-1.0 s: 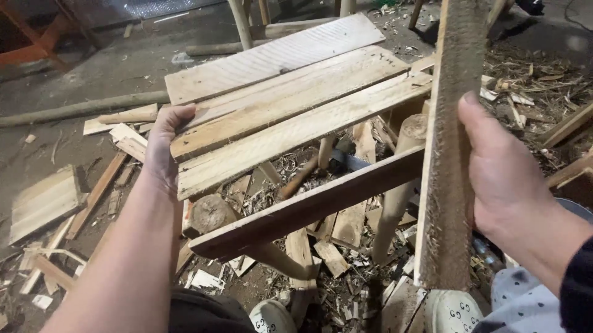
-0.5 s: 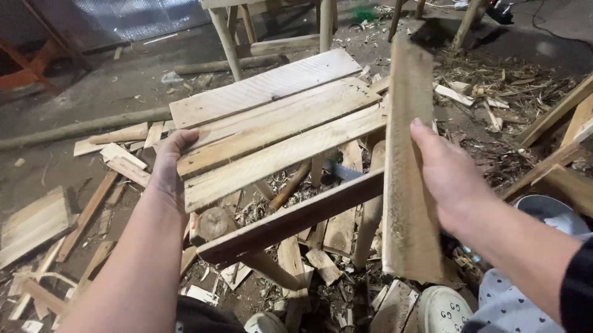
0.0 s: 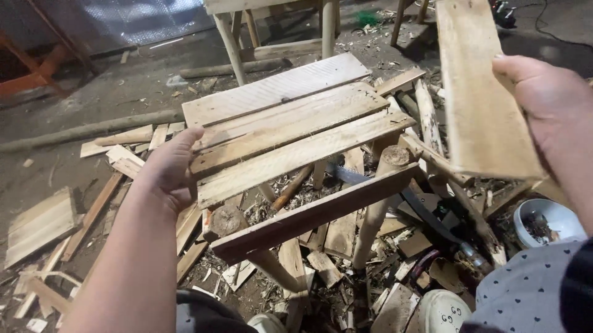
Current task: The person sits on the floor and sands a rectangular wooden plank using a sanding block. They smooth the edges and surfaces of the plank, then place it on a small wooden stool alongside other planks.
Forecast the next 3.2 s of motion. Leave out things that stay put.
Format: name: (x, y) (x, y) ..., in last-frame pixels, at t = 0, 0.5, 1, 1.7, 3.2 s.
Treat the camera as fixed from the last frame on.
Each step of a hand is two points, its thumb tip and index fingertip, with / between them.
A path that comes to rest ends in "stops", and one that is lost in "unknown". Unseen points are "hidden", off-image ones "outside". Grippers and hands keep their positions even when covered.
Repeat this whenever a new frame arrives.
light brown rectangular wooden plank: (480, 83) (358, 141) (334, 192) (339, 188) (332, 197)
left hand: (195, 128)/(208, 148) (248, 172)/(257, 176) (206, 229)/(195, 210) (252, 221)/(232, 191) (386, 202)/(393, 171)
right hand: (501, 61)/(490, 72) (384, 155)/(369, 152) (429, 156)/(419, 172) (424, 169)/(415, 194) (451, 160)/(442, 137)

